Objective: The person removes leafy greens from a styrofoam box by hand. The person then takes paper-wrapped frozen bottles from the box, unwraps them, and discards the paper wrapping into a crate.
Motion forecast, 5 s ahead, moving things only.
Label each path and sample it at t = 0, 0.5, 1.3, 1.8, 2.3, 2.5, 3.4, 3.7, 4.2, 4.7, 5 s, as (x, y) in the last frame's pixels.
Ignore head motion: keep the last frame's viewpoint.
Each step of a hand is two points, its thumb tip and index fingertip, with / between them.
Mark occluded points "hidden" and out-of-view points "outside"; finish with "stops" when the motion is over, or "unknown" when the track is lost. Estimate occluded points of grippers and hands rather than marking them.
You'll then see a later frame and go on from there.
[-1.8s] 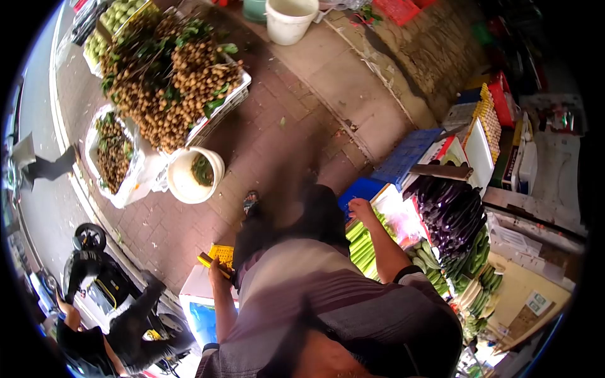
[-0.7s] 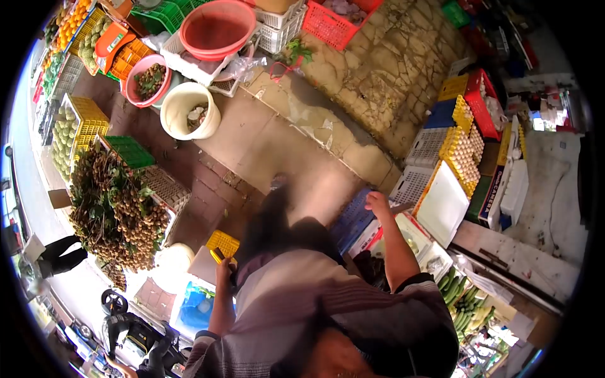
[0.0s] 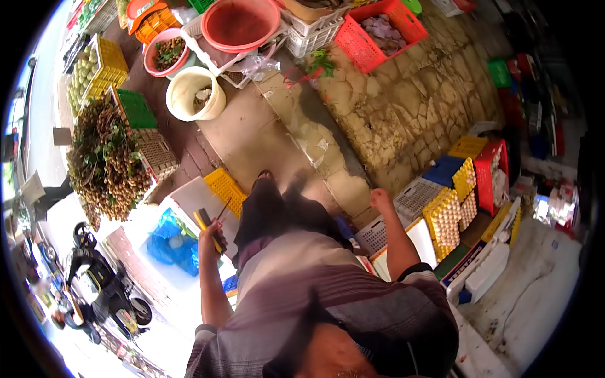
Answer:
yellow utility knife: (206, 230) (224, 188) (320, 112) (348, 152) (338, 134) (326, 135) (306, 164) (307, 149) (335, 144) (418, 118) (440, 104)
metal hook with black handle: (217, 223) (249, 176) (303, 105) (316, 149) (311, 133) (297, 136) hidden hidden hidden hidden hidden
white styrofoam box with blue liner: (184, 232) (184, 232) (184, 232) (184, 232) (184, 232) (184, 232) (184, 232) (205, 226) (224, 216) (320, 175) (388, 166)
small sprig of greens: (320, 63) (320, 63) (320, 63) (321, 67) (320, 65) (320, 85) (207, 206) (218, 191) (218, 191) hidden hidden
left hand: (216, 223)/(217, 229) (236, 188)/(237, 195) (331, 108)/(332, 113) (360, 144)/(347, 151) (349, 125)/(343, 130) (338, 125)/(330, 131) (315, 154)/(309, 160) (311, 137)/(307, 145) (343, 133)/(339, 139) (428, 110)/(421, 112) (448, 95)/(441, 96)
right hand: (371, 193)/(369, 193) (377, 138)/(377, 138) (345, 66)/(347, 68) (317, 73)/(315, 68) (320, 69)/(319, 70) (319, 69)/(319, 71) (204, 207)/(188, 212) (224, 198)/(214, 195) (256, 169)/(244, 169) (349, 134)/(333, 134) (401, 122)/(388, 131)

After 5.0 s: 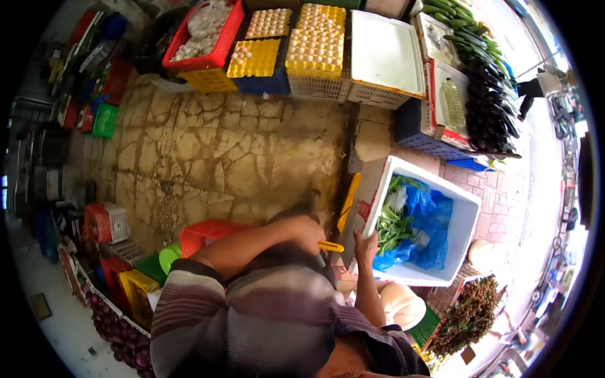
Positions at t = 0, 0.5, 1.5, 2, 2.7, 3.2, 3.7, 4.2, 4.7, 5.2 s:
yellow utility knife: (330, 247) (331, 229) (130, 188) (132, 198) (89, 133) (94, 164) (77, 120) (93, 74) (112, 35) (126, 11)
metal hook with black handle: hidden (308, 238) hidden hidden (141, 104) (120, 92) (110, 98) (109, 91) (107, 68) (124, 40)
white styrofoam box with blue liner: (414, 222) (383, 221) hidden hidden hidden hidden (104, 89) (101, 83) (98, 62) (110, 38)
yellow plastic crate: (349, 203) (349, 203) hidden hidden hidden (126, 83) (116, 96) (117, 86) (117, 61) (125, 41)
left hand: (311, 252)/(312, 246) (314, 237)/(311, 233) (133, 184)/(136, 188) (134, 193)/(138, 198) (90, 132)/(91, 135) (97, 159)/(97, 161) (79, 117)/(79, 119) (94, 74)/(94, 76) (112, 35)/(112, 37) (127, 11)/(127, 12)
right hand: (356, 232)/(371, 231) (308, 242)/(312, 238) (269, 166)/(278, 167) (193, 110)/(201, 111) (137, 104)/(143, 103) (118, 93)/(122, 92) (104, 104)/(108, 108) (105, 94)/(108, 98) (109, 63)/(112, 66) (124, 38)/(126, 41)

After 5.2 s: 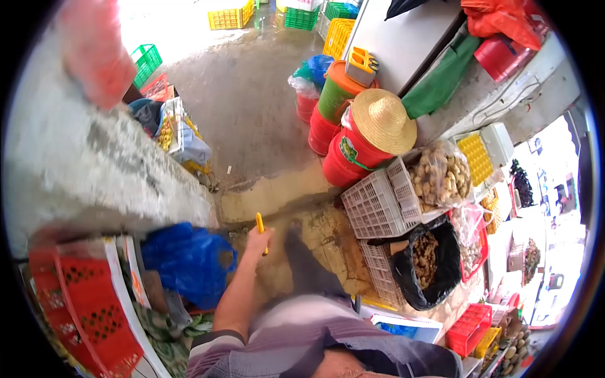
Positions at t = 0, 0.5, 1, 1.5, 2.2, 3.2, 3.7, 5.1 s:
yellow utility knife: (261, 228) (215, 166) (223, 105) (227, 72) (281, 61) (308, 72) (290, 58) (248, 26)
metal hook with black handle: (357, 303) (354, 238) (333, 186) (312, 137) (309, 128) (300, 72) (286, 58) (246, 27)
white styrofoam box with blue liner: (402, 327) (377, 278) (368, 246) (355, 207) (332, 181) (322, 203) (314, 197) (254, 94)
yellow plastic crate: (376, 304) (360, 255) (338, 197) (314, 141) (313, 116) (317, 75) (299, 61) (221, 25)
left hand: (272, 230)/(269, 232) (225, 167)/(223, 171) (230, 108)/(228, 112) (232, 73)/(230, 75) (284, 64)/(280, 66) (308, 72)/(302, 76) (289, 57)/(283, 62) (243, 26)/(241, 28)
right hand: (350, 301)/(354, 302) (349, 207)/(352, 210) (326, 145)/(331, 149) (316, 129)/(320, 134) (299, 127)/(296, 128) (321, 150)/(325, 163) (311, 149)/(318, 159) (248, 46)/(247, 51)

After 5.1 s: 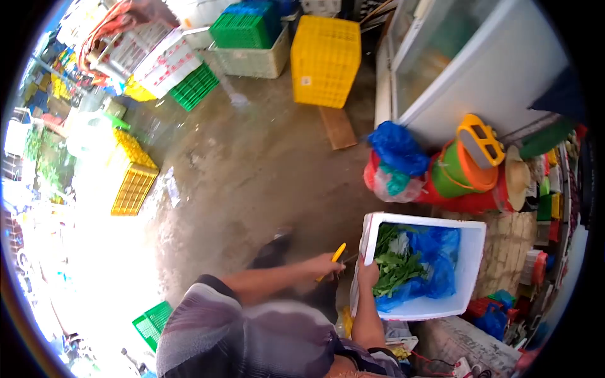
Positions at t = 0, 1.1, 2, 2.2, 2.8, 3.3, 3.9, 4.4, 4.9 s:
yellow utility knife: (337, 255) (183, 155) (95, 144) (101, 157) (124, 200) (131, 207) (137, 206) (135, 201) (136, 200)
metal hook with black handle: (345, 262) hidden (99, 142) (107, 155) (132, 196) (142, 197) (149, 196) (145, 190) (147, 189)
white styrofoam box with blue liner: (418, 266) (298, 198) (208, 113) stops
yellow plastic crate: (348, 321) (196, 147) hidden hidden hidden hidden hidden hidden hidden
bunch of leafy greens: (395, 265) (395, 265) (395, 265) (395, 265) (395, 265) (180, 133) (188, 138) (187, 118) (178, 118)
left hand: (344, 269)/(339, 270) (183, 162)/(183, 169) (101, 138)/(102, 142) (106, 152)/(108, 156) (129, 194)/(130, 198) (137, 201)/(137, 204) (143, 200)/(144, 203) (140, 194)/(142, 196) (142, 194)/(143, 196)
right hand: (362, 260)/(367, 261) (235, 153)/(243, 155) (180, 130)/(186, 127) (179, 110)/(184, 107) (196, 131)/(203, 132) (185, 131)/(190, 119) (196, 144)/(198, 135) (190, 120)/(194, 120) (179, 120)/(183, 120)

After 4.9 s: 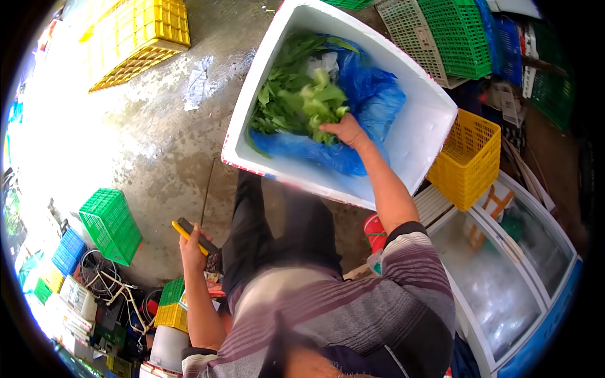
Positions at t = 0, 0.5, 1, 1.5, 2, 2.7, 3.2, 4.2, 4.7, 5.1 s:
yellow utility knife: (185, 235) (181, 232) (182, 230) (184, 230) (182, 235) (164, 256) (182, 279) (349, 192) (333, 194) (344, 166)
metal hook with black handle: (203, 214) (200, 212) (202, 209) (203, 208) (199, 219) (185, 246) (192, 269) (291, 185) (343, 210) (316, 185)
bunch of leafy greens: (317, 106) (287, 109) (281, 111) (282, 111) (355, 108) (424, 164) (440, 187) (415, 190) (388, 194) (415, 199)
crumpled white paper: (323, 66) (323, 66) (323, 66) (323, 66) (331, 125) (377, 111) (371, 127) (364, 151) (335, 135) (366, 153)
left hand: (197, 226)/(196, 226) (192, 224)/(191, 223) (192, 221)/(191, 220) (195, 221)/(195, 221) (192, 226)/(192, 225) (182, 246)/(179, 242) (233, 283)/(213, 267) (379, 218)/(358, 201) (376, 218)/(356, 205) (362, 202)/(342, 188)
right hand: (321, 127)/(320, 115) (289, 153)/(295, 135) (286, 151)/(285, 135) (294, 151)/(294, 138) (364, 128)/(354, 113) (445, 156)/(418, 128) (420, 183)/(428, 156) (404, 194)/(405, 172) (404, 190)/(389, 166) (439, 198)/(413, 169)

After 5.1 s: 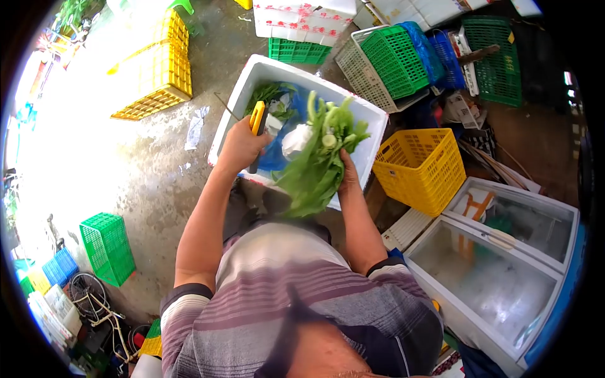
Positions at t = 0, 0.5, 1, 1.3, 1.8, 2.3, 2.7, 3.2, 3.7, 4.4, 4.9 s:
yellow utility knife: (256, 117) (237, 127) (200, 140) (139, 183) (82, 215) (74, 214) (67, 197) (59, 158) (51, 82) outside hidden
metal hook with black handle: (244, 128) (215, 124) (172, 155) (148, 175) (87, 215) (79, 211) (70, 193) (61, 160) (54, 82) outside hidden
bunch of leafy greens: (321, 151) (346, 162) (325, 164) (303, 153) (137, 120) (78, 95) (57, 74) (58, 46) (82, 3) outside outside
crumpled white paper: (296, 141) (329, 135) (310, 134) (298, 123) (176, 72) (102, 71) (75, 62) (75, 38) (95, 1) outside outside
left hand: (269, 136)/(260, 133) (239, 144)/(235, 141) (210, 154)/(205, 153) (154, 183)/(152, 181) (85, 209)/(87, 209) (75, 204)/(77, 204) (69, 189)/(70, 191) (62, 155)/(64, 156) (54, 80)/(55, 83) outside unknown
right hand: (342, 149)/(324, 140) (376, 155)/(354, 141) (362, 150)/(336, 131) (342, 128)/(317, 111) (132, 82)/(134, 80) (75, 70)/(76, 75) (56, 57)/(57, 63) (60, 32)/(61, 34) outside outside outside

